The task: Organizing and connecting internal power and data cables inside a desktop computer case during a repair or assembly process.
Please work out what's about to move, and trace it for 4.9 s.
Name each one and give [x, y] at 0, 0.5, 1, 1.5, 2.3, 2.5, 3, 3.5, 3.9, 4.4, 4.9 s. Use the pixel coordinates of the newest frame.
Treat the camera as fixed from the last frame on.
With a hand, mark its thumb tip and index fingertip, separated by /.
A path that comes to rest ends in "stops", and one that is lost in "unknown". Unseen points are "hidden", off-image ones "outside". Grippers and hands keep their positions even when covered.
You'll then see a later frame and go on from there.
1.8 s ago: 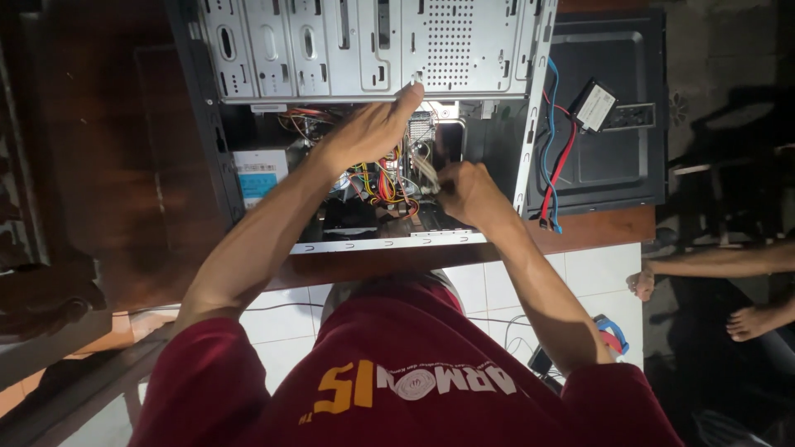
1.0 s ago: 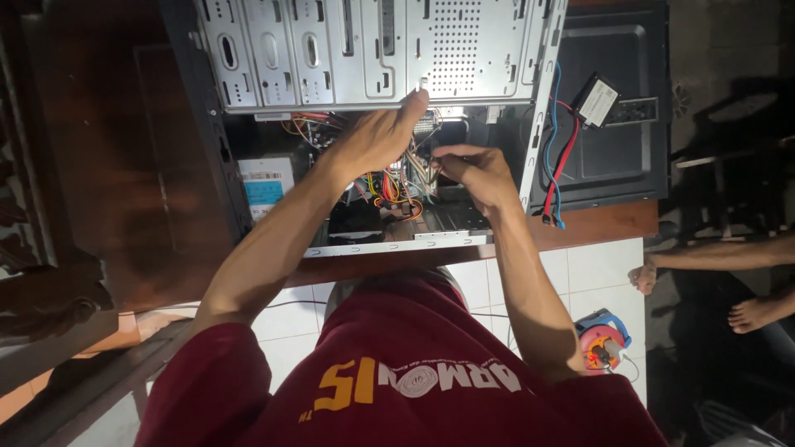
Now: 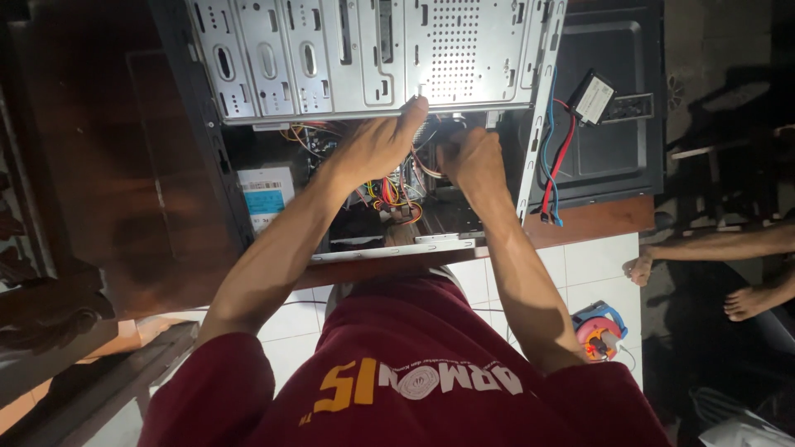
thin beige connector wires: [427, 168] [428, 186] [432, 186] [425, 158] [432, 175] stops
left hand: [413, 103]/[417, 118] [413, 103]/[418, 113] [424, 103]/[425, 113] [420, 98]/[426, 112] [419, 99]/[418, 124] [424, 97]/[408, 152] [429, 105]/[416, 158] [427, 95]/[414, 151] stops
right hand: [432, 154]/[447, 151] [440, 167]/[439, 158] [474, 171]/[459, 176] [459, 139]/[449, 140] [434, 168]/[452, 153] [442, 165]/[448, 161] [443, 168]/[448, 158] [437, 165]/[448, 158] [432, 156]/[453, 150] [456, 151]/[461, 153] [463, 150]/[464, 148]

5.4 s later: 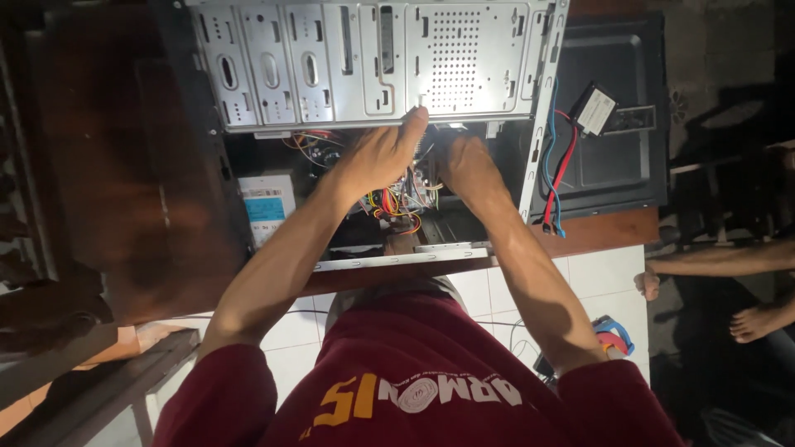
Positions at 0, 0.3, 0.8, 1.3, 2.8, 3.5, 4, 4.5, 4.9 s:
open desktop computer case: [370, 130] [373, 115] [370, 100] [370, 79] [376, 84] [379, 85] [381, 81] [381, 95] [381, 96]
thin beige connector wires: [432, 186] [436, 182] [442, 174] [448, 187] [439, 179] [436, 181] [450, 182] stops
left hand: [423, 109]/[401, 171] [425, 119]/[404, 158] [428, 140]/[425, 131] [421, 133]/[420, 93] [421, 125]/[401, 171] [431, 150]/[390, 179] [438, 145]/[411, 122] [424, 128]/[412, 121] [407, 127]/[405, 139]
right hand: [458, 149]/[457, 168] [441, 162]/[458, 159] [451, 152]/[451, 156] [445, 163]/[438, 159] [435, 157]/[435, 169] [440, 164]/[431, 160] [518, 167]/[553, 135] [526, 165]/[547, 127] [530, 150]/[555, 113]

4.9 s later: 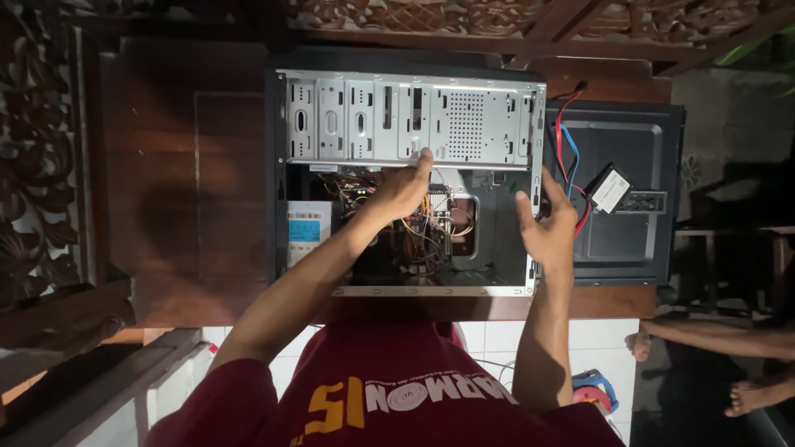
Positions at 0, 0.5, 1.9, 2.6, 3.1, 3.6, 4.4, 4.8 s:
open desktop computer case: [406, 178] [420, 167] [413, 167] stops
left hand: [431, 167]/[427, 188] [384, 219]/[405, 189] [209, 306]/[206, 333] [209, 311]/[206, 336] [210, 310]/[208, 338] [210, 307]/[206, 336] [211, 306]/[213, 325] [210, 301]/[206, 328]
right hand: [525, 191]/[540, 164] [529, 215]/[523, 234] [605, 315]/[614, 323] [605, 321]/[612, 322] [590, 313]/[609, 321] [597, 314]/[617, 319] [613, 313]/[633, 314] [616, 313]/[635, 312]

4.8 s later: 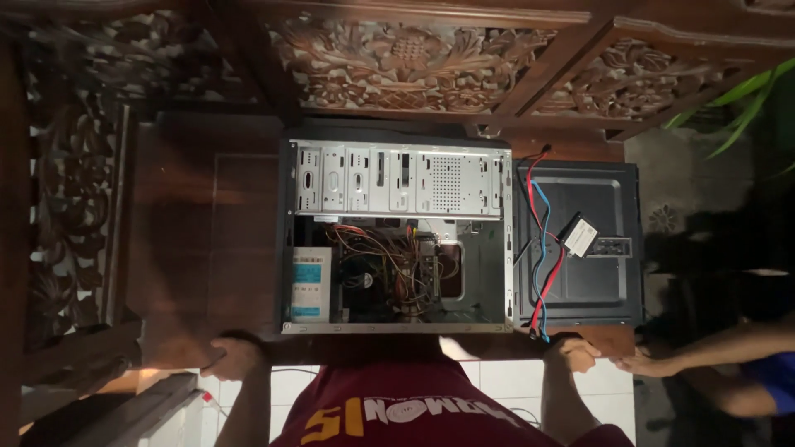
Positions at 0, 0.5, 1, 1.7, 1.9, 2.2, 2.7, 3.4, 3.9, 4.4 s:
multicolored power cable bundle: [383, 248] [383, 248] [383, 248] [383, 248] [398, 235] [402, 237] [405, 238] [402, 239] [403, 238] [403, 231]
left hand: [208, 344]/[201, 371] [210, 345]/[203, 370] [208, 341]/[202, 362] [388, 242]/[385, 236] [399, 264]/[388, 242] [399, 261]/[393, 228] [402, 267]/[401, 244] [403, 255]/[411, 247] [418, 237]/[412, 246] [415, 250]/[410, 242]
right hand: [601, 356]/[618, 355] [608, 360]/[624, 356] [607, 344]/[602, 356] [452, 235]/[450, 239] [441, 266]/[442, 263] [418, 246]/[426, 238] [422, 242]/[419, 241] [413, 231]/[425, 250] [424, 265]/[436, 279] [424, 251]/[426, 247]

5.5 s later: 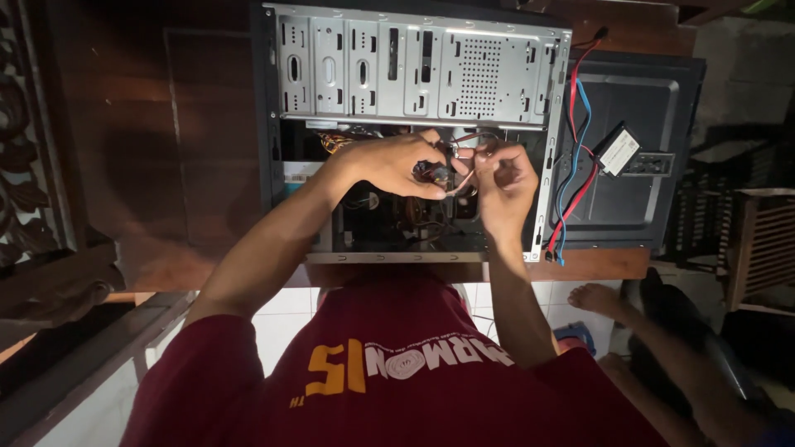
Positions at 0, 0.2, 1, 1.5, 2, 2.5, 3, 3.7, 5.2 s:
multicolored power cable bundle: [425, 170] [424, 168] [419, 164] [417, 166] [422, 182] [419, 185] [422, 186] [414, 175] [405, 181]
pink sleeved cable: [468, 178] [467, 176] [489, 188] [472, 169] [450, 157] [471, 197] [488, 176] [500, 145] [484, 148]
left hand: [445, 203]/[434, 184] [440, 190]/[434, 184] [425, 174]/[422, 176] [422, 161]/[439, 140] [428, 193]/[439, 209] [427, 194]/[446, 215] [434, 189]/[455, 206] [444, 178]/[410, 176] [389, 166]/[418, 169]
right hand: [476, 152]/[484, 163] [471, 156]/[481, 170] [519, 216]/[511, 212] [482, 208]/[480, 205] [457, 199]/[471, 207] [463, 214]/[461, 218] [469, 195]/[466, 193] [515, 164]/[509, 172] [479, 193]/[473, 186]

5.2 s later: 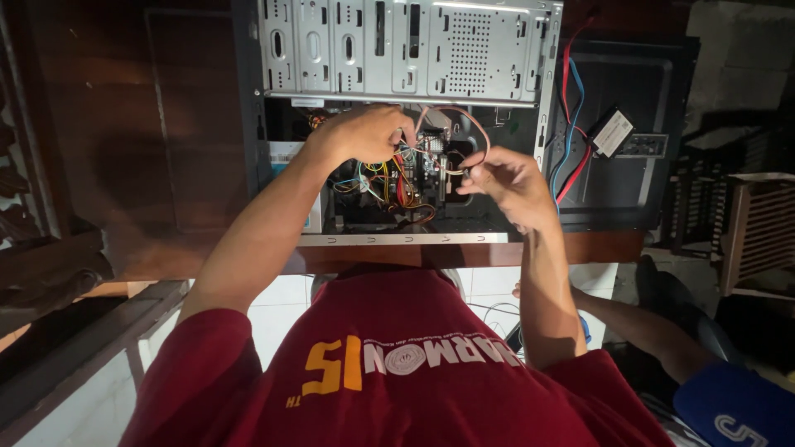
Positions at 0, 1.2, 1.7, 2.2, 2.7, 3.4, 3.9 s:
pink sleeved cable: [476, 122] [441, 167] stops
right hand: [471, 169]/[465, 162] [461, 202]/[458, 199] [460, 209]/[454, 202] [455, 202]/[451, 204] [456, 205]/[449, 201] [455, 191]/[462, 204] [458, 199]/[458, 204]

